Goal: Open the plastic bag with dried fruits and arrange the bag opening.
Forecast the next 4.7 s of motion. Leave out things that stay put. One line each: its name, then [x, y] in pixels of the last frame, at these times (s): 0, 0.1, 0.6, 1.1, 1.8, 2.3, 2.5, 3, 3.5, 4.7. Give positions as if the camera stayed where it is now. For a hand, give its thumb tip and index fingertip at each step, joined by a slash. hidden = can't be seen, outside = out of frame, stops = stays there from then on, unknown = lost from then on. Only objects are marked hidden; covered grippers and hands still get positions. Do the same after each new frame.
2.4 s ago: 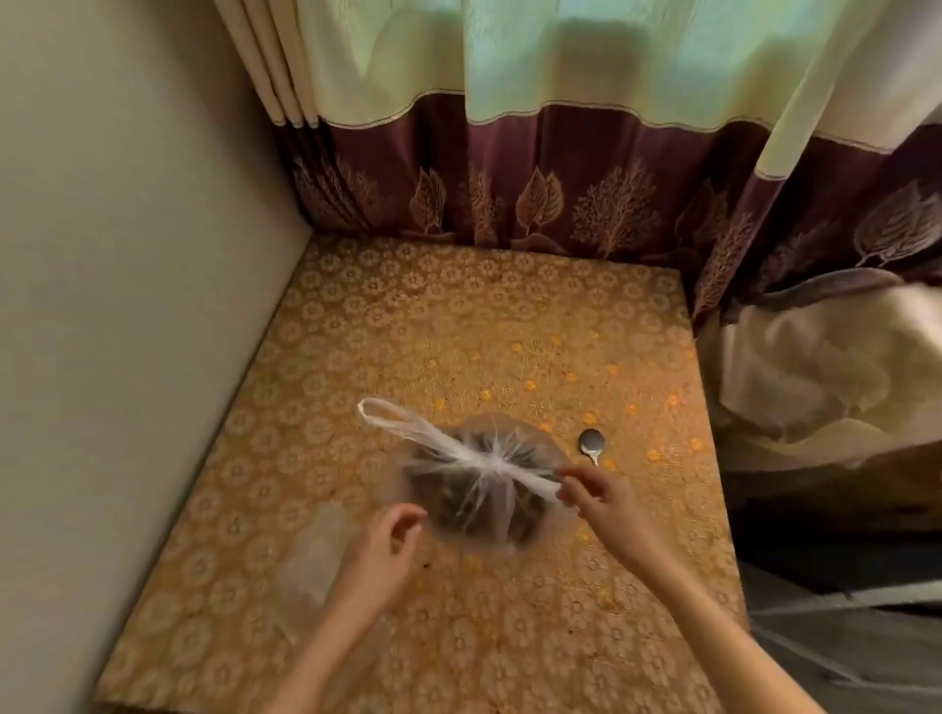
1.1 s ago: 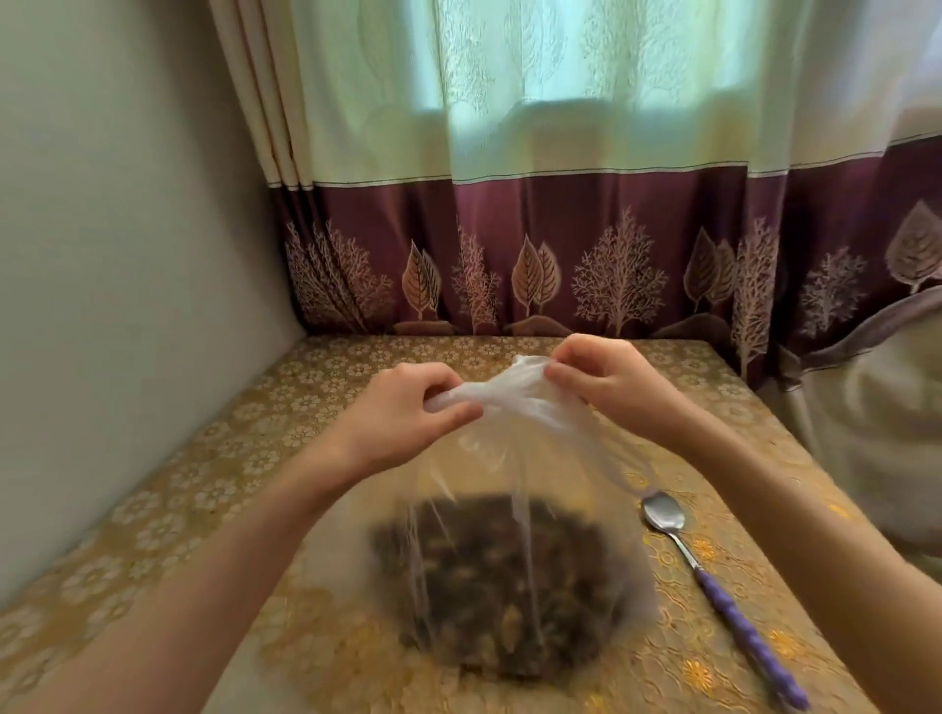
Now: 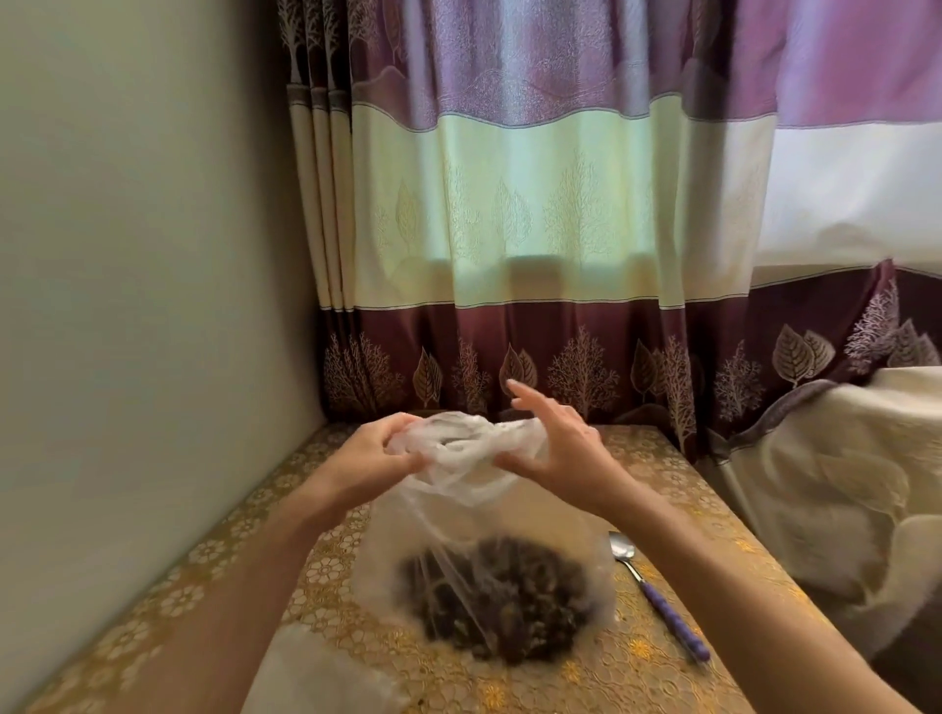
large plastic bag of dried fruits: [489, 556] [490, 560] [496, 565] [489, 579] [484, 584] [516, 572] [525, 575] [523, 592] [518, 600] [494, 596]
left hand: [438, 462]/[444, 436] [453, 459]/[446, 448] [370, 451]/[377, 456] [346, 493]/[361, 488] [451, 489]/[455, 463] [526, 475]/[536, 488] [488, 463]/[489, 470] [534, 555]/[538, 493] [472, 508]/[480, 519] [371, 557]/[384, 560]
right hand: [492, 456]/[499, 385] [486, 463]/[482, 431] [588, 448]/[573, 469] [576, 594]/[566, 567] [580, 573]/[607, 531] [624, 493]/[594, 499] [632, 529]/[628, 544] [549, 580]/[568, 520] [596, 535]/[579, 542] [512, 510]/[509, 516]

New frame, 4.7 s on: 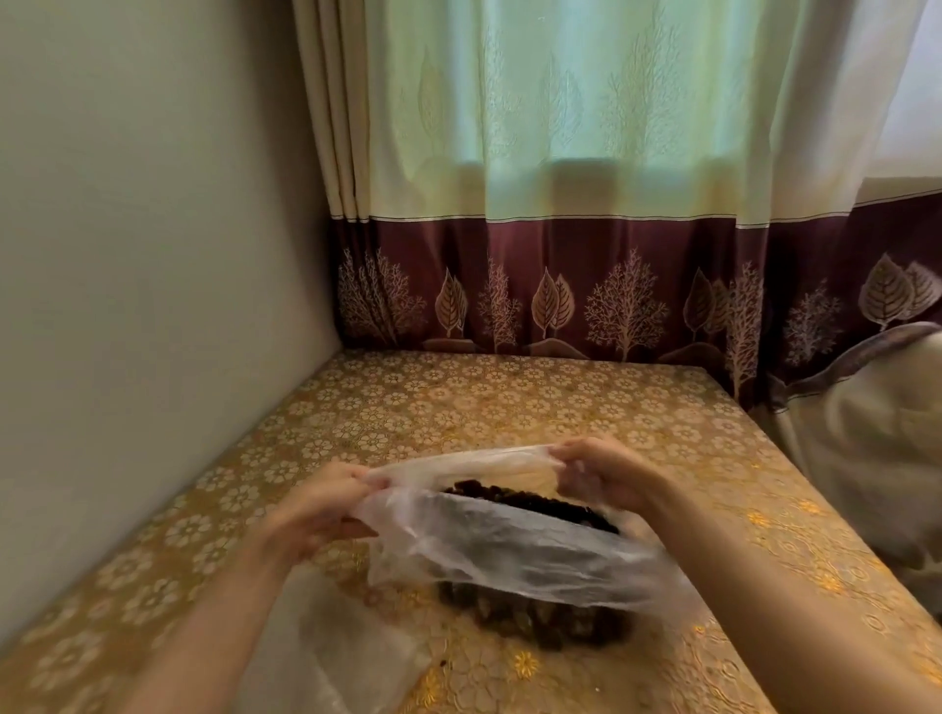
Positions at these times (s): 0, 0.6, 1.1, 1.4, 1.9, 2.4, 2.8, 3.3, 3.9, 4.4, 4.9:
large plastic bag of dried fruits: [523, 548] [522, 557] [535, 567] [533, 565] [525, 552] [531, 559] [528, 557] [525, 558] [521, 560] [517, 534] [521, 546]
left hand: [386, 498]/[402, 503] [394, 459]/[392, 472] [390, 540]/[395, 538] [398, 534]/[404, 519] [411, 547]/[395, 533] [410, 479]/[403, 450] [434, 491]/[443, 484] [417, 468]/[428, 477] [387, 502]/[397, 523] [401, 474]/[406, 468] [316, 582]/[334, 555]
right hand: [546, 455]/[542, 461] [540, 465]/[540, 451] [610, 601]/[643, 639] [621, 547]/[666, 606] [673, 549]/[655, 541] [654, 491]/[706, 449] [643, 486]/[627, 492] [630, 476]/[636, 490] [650, 522]/[638, 549] [643, 500]/[641, 515] [411, 657]/[387, 614]

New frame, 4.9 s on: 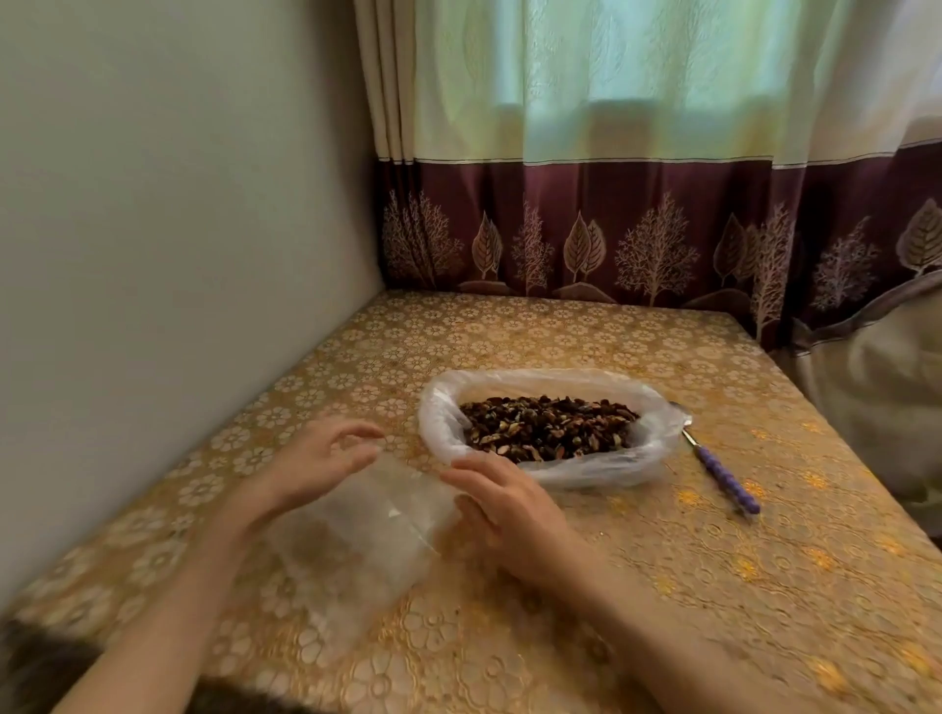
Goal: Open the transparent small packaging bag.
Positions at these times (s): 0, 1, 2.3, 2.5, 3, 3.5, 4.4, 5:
small transparent zip bag: [361, 542] [261, 402] [548, 403] [546, 403] [552, 398] [572, 404] [551, 422] [526, 412]
left hand: [381, 445]/[393, 428] [233, 369]/[229, 377] [571, 446]/[556, 448] [568, 442]/[561, 451] [567, 423]/[571, 445] [560, 426]/[567, 412] [503, 396]/[504, 373] [496, 366]/[484, 356]
right hand: [455, 496]/[436, 468] [378, 471]/[369, 444] [569, 437]/[560, 433] [569, 440]/[557, 440] [578, 430]/[572, 440] [621, 428]/[622, 425] [607, 426]/[618, 422] [579, 440]/[589, 397]

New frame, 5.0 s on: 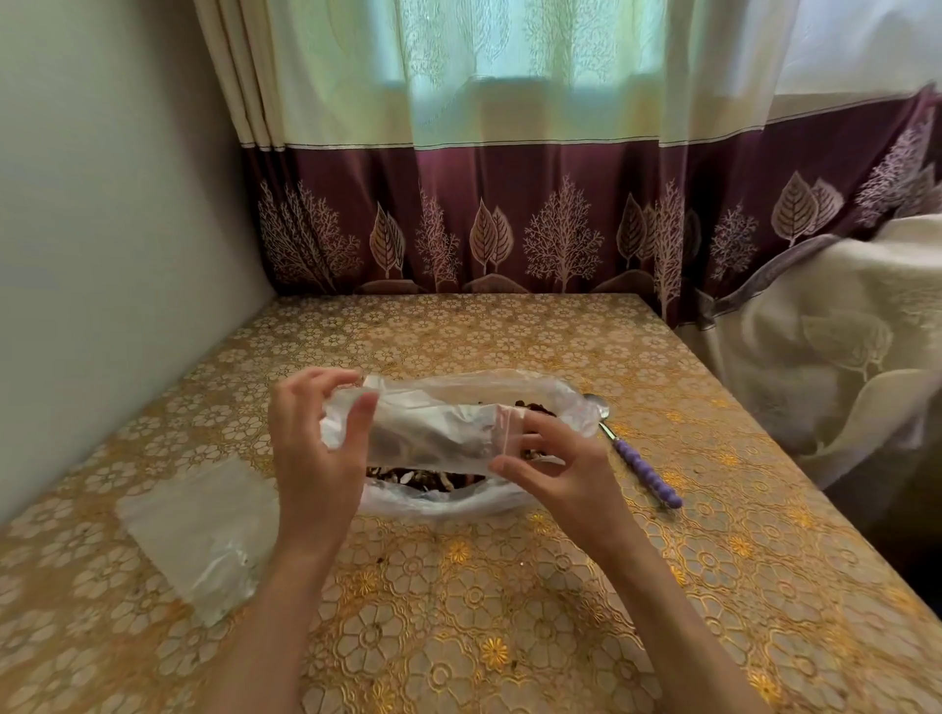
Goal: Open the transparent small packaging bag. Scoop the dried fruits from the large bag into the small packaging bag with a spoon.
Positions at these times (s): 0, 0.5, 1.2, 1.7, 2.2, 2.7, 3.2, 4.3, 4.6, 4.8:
small transparent zip bag: [430, 430] [452, 461] [415, 432] [381, 420] [375, 436] [379, 439] [373, 441] [330, 430] stops
metal spoon with purple handle: [630, 455] [630, 455] [629, 450] [578, 397] [592, 422] [546, 427] [541, 424] [517, 364] [549, 412] [540, 413]
left hand: [378, 386]/[365, 373] [502, 510]/[482, 409] [461, 455]/[411, 394] [428, 427]/[378, 377] [415, 450]/[377, 398] [427, 455]/[387, 398] [418, 452]/[372, 394] [365, 431]/[324, 379] stops
right hand: [486, 462]/[494, 408] [478, 489]/[473, 434] [639, 456]/[659, 461] [595, 398]/[599, 398] [618, 392]/[602, 409] [558, 406]/[534, 427] [569, 408]/[538, 427] [558, 339]/[525, 362] [563, 377]/[548, 404] [547, 387]/[534, 410]

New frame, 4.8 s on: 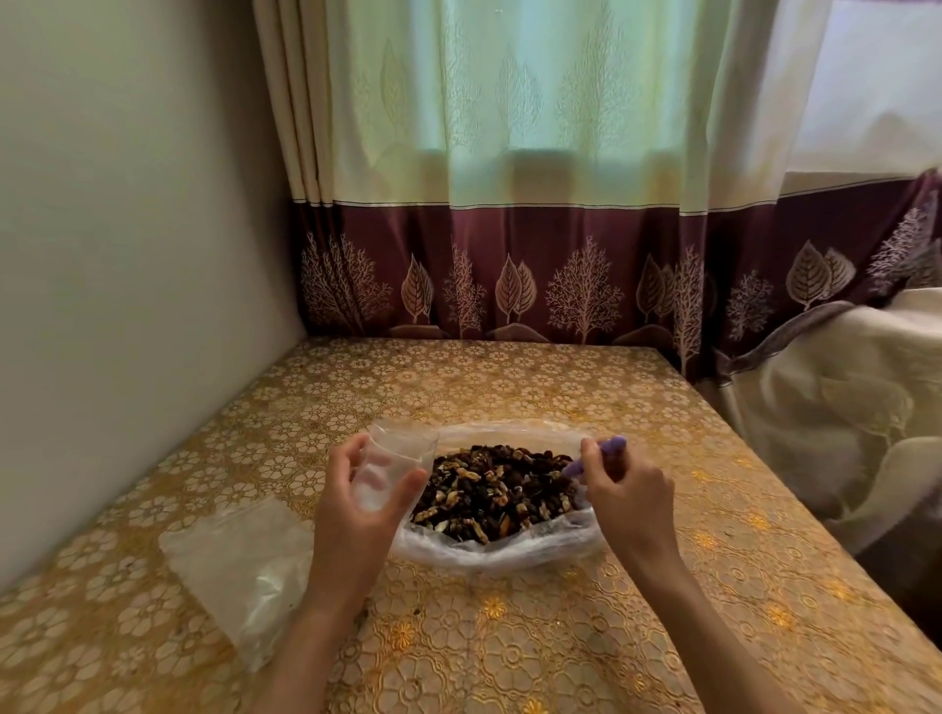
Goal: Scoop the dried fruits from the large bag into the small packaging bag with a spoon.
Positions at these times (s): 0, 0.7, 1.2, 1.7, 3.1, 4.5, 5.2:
small transparent zip bag: [386, 480] [390, 482] [398, 481] [382, 494] [388, 493] [383, 499] [385, 504]
metal spoon with purple handle: [577, 468] [576, 476] [530, 427] [497, 427] [568, 476] [493, 412] [576, 457]
left hand: [425, 483]/[376, 430] [440, 481]/[389, 436] [443, 491]/[395, 438] [425, 481]/[374, 428] stops
right hand: [583, 443]/[570, 465] [605, 466]/[580, 481] [576, 410]/[548, 429] [538, 416]/[520, 422] [593, 468]/[574, 478] [535, 395]/[514, 407] [598, 438]/[576, 459]

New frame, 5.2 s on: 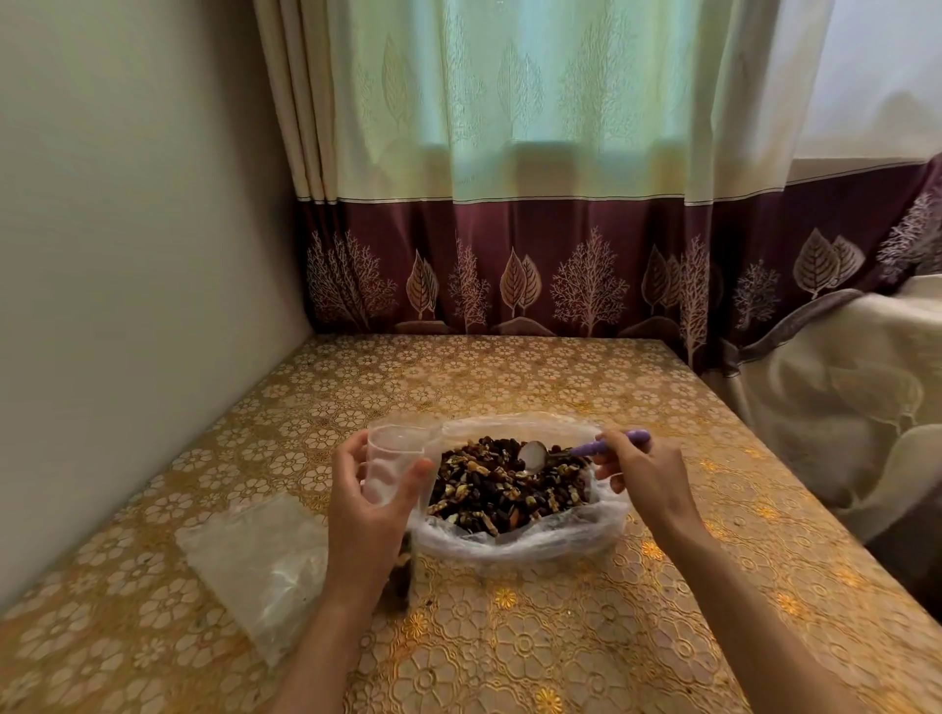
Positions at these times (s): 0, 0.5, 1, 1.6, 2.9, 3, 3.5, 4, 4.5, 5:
metal spoon with purple handle: [584, 449] [574, 469] [581, 440] [472, 406] [578, 406] [593, 426] [571, 441] [571, 446] [553, 393] [483, 411]
right hand: [606, 430]/[585, 451] [599, 450]/[582, 466] [619, 428]/[602, 438] [497, 372]/[483, 404] [619, 392]/[600, 407] [626, 401]/[608, 417] [591, 414]/[572, 436] [606, 430]/[588, 444] [602, 368]/[581, 391] [521, 378]/[506, 402]

